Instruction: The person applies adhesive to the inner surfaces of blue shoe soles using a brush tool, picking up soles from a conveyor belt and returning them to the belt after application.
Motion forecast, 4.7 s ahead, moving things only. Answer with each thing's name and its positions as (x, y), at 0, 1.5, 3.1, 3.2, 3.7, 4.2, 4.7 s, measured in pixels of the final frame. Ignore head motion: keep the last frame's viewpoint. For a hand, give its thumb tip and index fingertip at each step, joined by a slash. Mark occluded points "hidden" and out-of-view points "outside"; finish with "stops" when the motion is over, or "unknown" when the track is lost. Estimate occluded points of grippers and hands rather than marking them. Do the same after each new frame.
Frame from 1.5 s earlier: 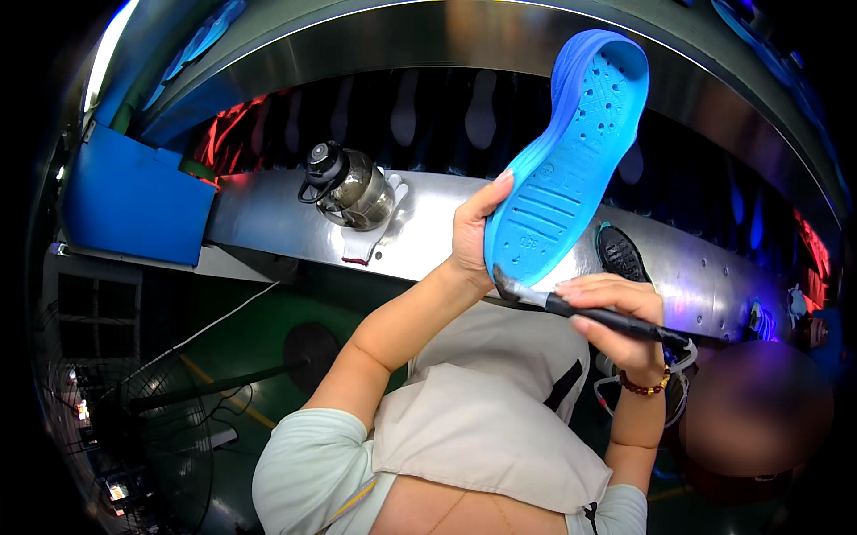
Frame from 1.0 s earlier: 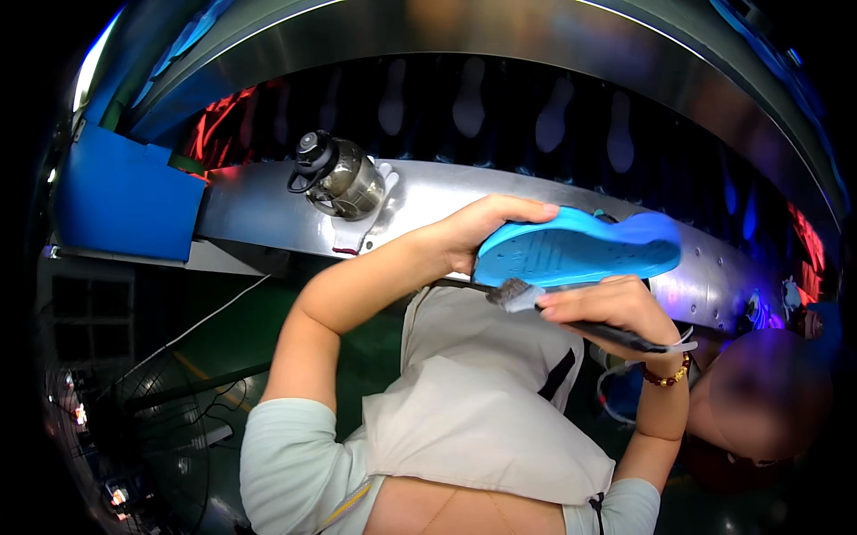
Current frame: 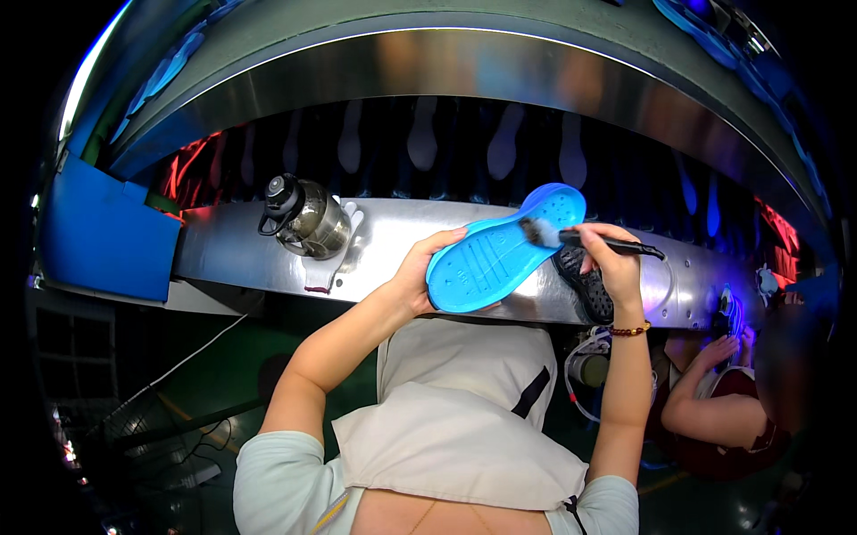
black-handled glue brush: (589, 241) (595, 280) (555, 263) (525, 265) (546, 273) (546, 329) (543, 291)
blue shoe sole: (506, 250) (205, 41) (205, 41) (205, 41) (205, 41) hidden hidden
blue shoe sole: hidden outside (479, 268) (490, 272) (463, 237) (443, 209) (454, 186)
left hand: (465, 227)/(498, 239) outside (428, 224)/(503, 238) (437, 224)/(511, 235) (398, 213)/(485, 216) (366, 190)/(464, 180) (385, 180)/(478, 168)
right hand: (579, 234)/(573, 230) (617, 275)/(599, 268) (525, 279)/(519, 263) (517, 269)/(510, 252) (519, 301)/(510, 281) (533, 332)/(525, 310) (542, 298)/(536, 280)

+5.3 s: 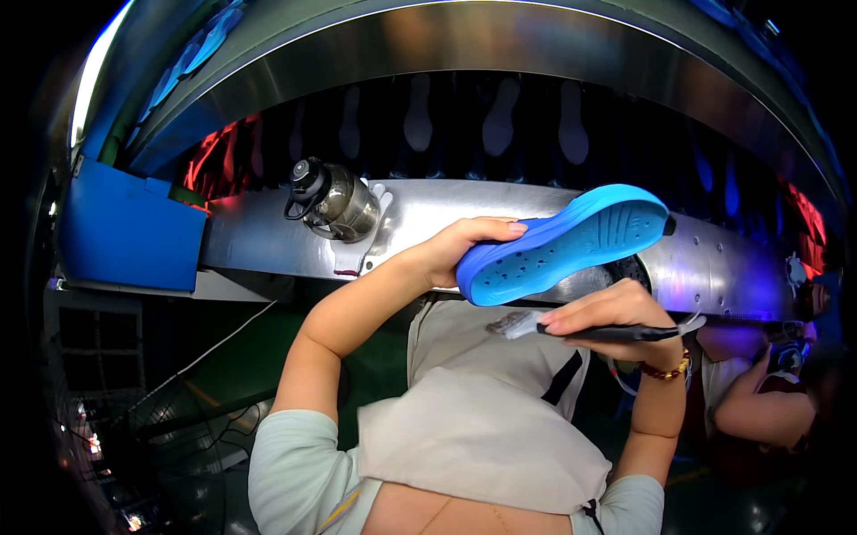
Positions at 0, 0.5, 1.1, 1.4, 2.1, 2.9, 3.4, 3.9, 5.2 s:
black-handled glue brush: (589, 330) (607, 317) (579, 255) (549, 331) (578, 310) (561, 306) (589, 300) (624, 275) (613, 123)
blue shoe sole: (565, 246) (528, 258) (512, 230) (497, 228) (464, 183) (522, 152) (545, 266) (523, 250) (238, 16)
left hand: (520, 226)/(548, 235) (483, 222)/(513, 239) (461, 185)/(529, 194) (451, 188)/(517, 194) (393, 142)/(492, 136) (465, 159)/(516, 150) (532, 227)/(547, 248) (503, 224)/(518, 238) outside
right hand: (567, 335)/(559, 317) (591, 319)/(581, 302) (567, 260)/(565, 242) (534, 317)/(531, 304) (562, 320)/(553, 300) (546, 316)/(537, 298) (575, 317)/(561, 302) (603, 296)/(591, 278) (595, 113)/(637, 63)

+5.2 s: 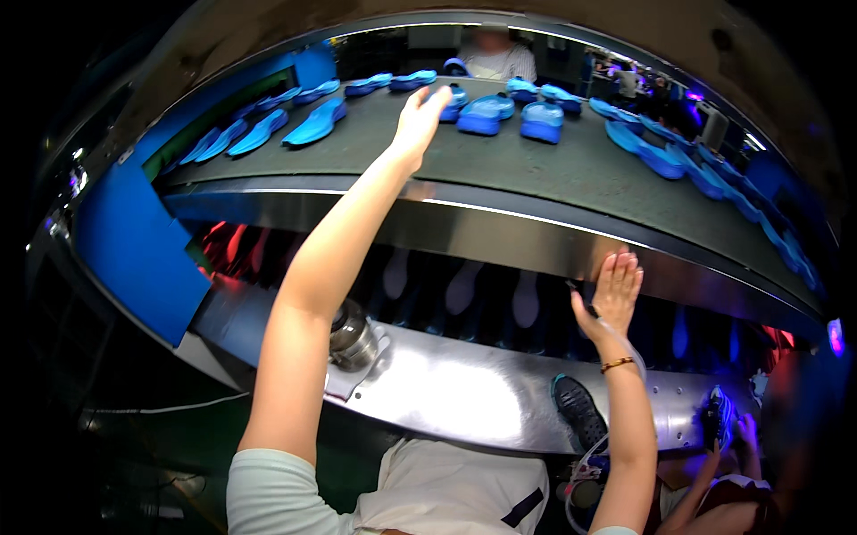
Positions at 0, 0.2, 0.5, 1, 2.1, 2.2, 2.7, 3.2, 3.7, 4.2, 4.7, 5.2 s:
black-handled glue brush: (587, 302) (581, 305) (574, 300) (579, 301) (560, 388) (560, 378) (524, 453) (559, 396) (547, 447) (538, 441) (537, 433) (558, 449)
blue shoe sole: (453, 102) (453, 102) (441, 96) (526, 122) (509, 408) (509, 408) (481, 384) (501, 397) (479, 362) (473, 337) (533, 344) (526, 411)
left hand: (442, 90)/(429, 94) (483, 105)/(457, 82) (484, 116)/(459, 117) (556, 158)/(530, 153) (461, 375)/(529, 391) (466, 374)/(530, 391) (444, 358)/(500, 369) (461, 359)/(522, 371) (428, 342)/(507, 347) (412, 317)/(498, 321) (474, 363)/(515, 358) (499, 386)/(515, 406)
right hand: (573, 293)/(612, 253) (571, 290)/(606, 254) (569, 285)/(600, 258) (580, 287)/(596, 252) (557, 388)/(552, 378) (557, 376)/(553, 366) (510, 449)/(508, 437) (539, 407)/(533, 398) (530, 447)/(527, 434) (531, 441)/(528, 429) (529, 440)/(525, 423) (539, 461)/(530, 450)

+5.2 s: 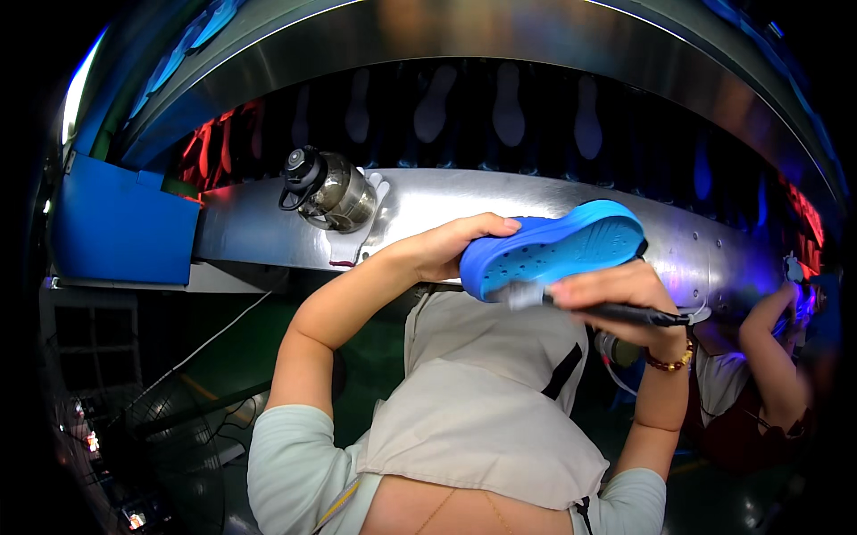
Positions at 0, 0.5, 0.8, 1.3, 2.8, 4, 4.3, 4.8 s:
black-handled glue brush: (596, 308) (609, 314) (612, 309) (552, 254) (554, 313) (612, 291) (599, 279) (587, 218)
blue shoe sole: (552, 251) (528, 248) (518, 238) (503, 226) (528, 148) (538, 263) (535, 235) (521, 218)
left hand: (513, 219)/(538, 245) (481, 218)/(507, 234) (430, 188)/(479, 209) (445, 182)/(530, 187) (470, 172)/(518, 155) (518, 227)/(532, 237) (489, 201)/(522, 214) (478, 196)/(518, 203)
right hand: (573, 323)/(560, 308) (592, 314)/(582, 297) (594, 314)/(588, 296) (544, 257)/(543, 241) (553, 313)/(544, 289) (599, 305)/(587, 288) (593, 284)/(579, 262) (584, 217)/(589, 204)

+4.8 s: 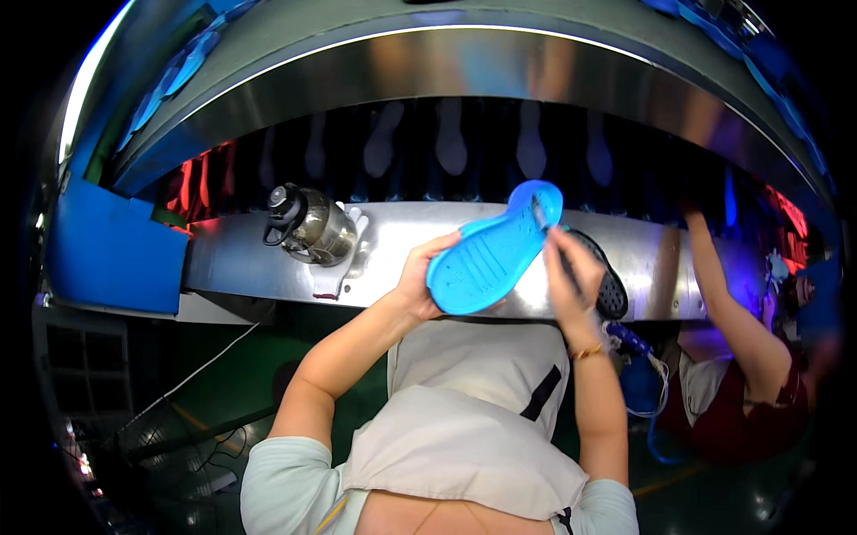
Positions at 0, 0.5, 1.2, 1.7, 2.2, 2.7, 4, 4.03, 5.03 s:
black-handled glue brush: (560, 247) (626, 250) (584, 155) (573, 147) (572, 147) (572, 148) (554, 235) (550, 232) (549, 269)
blue shoe sole: (495, 251) (283, 82) (211, 43) stops
blue shoe sole: hidden outside outside outside outside outside (500, 281) (501, 279) (491, 261)
left hand: (456, 231)/(495, 236) (211, 124)/(277, 68) (334, 15)/outside outside outside outside (452, 235)/(526, 247) (451, 236)/(525, 248) (433, 216)/(507, 221)
right hand: (556, 247)/(561, 235) (639, 247)/(626, 238) (579, 139)/(615, 96) (583, 127)/(596, 100) (579, 121)/(592, 100) (580, 127)/(602, 99) (550, 233)/(545, 219) (546, 232)/(543, 218) (526, 288)/(519, 271)

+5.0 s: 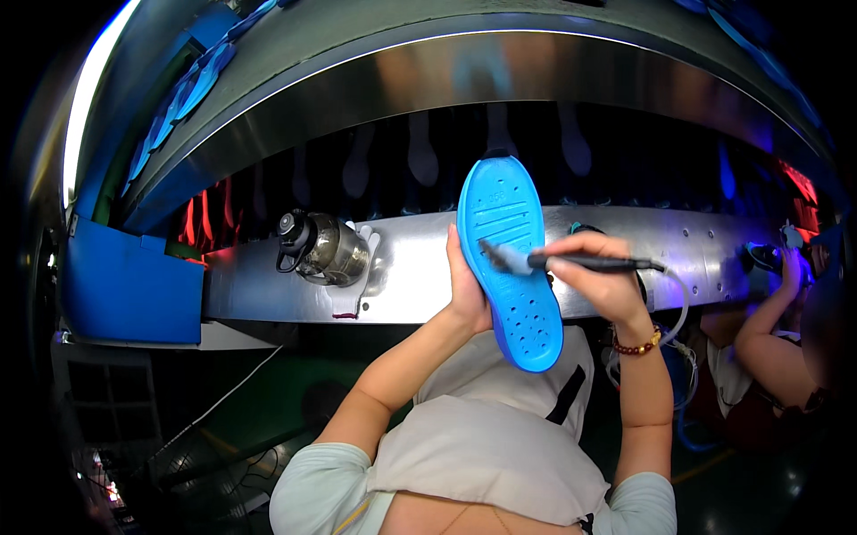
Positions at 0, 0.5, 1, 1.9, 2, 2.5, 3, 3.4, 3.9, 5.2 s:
black-handled glue brush: (569, 262) (582, 282) (586, 323) (581, 288) (574, 279) (588, 294) (606, 293) (610, 303) (577, 286) (539, 303)
blue shoe sole: (509, 262) (469, 222) (455, 209) (456, 183) (463, 181) (570, 218) (541, 265) (520, 258) (466, 253) (490, 303)
left hand: (445, 225)/(520, 221) (388, 217)/(483, 188) (371, 204)/(471, 173) (366, 181)/(474, 152) (373, 179)/(477, 150) (501, 215)/(537, 217) (504, 236)/(528, 258) (462, 229)/(496, 241) (420, 210)/(475, 213) (442, 262)/(503, 264)
right hand: (548, 285)/(538, 268) (562, 307)/(554, 289) (570, 325)/(560, 308) (567, 304)/(557, 284) (569, 289)/(560, 272) (563, 317)/(554, 298) (589, 314)/(578, 300) (588, 314)/(576, 298) (562, 297)/(552, 274) (523, 306)/(519, 293)

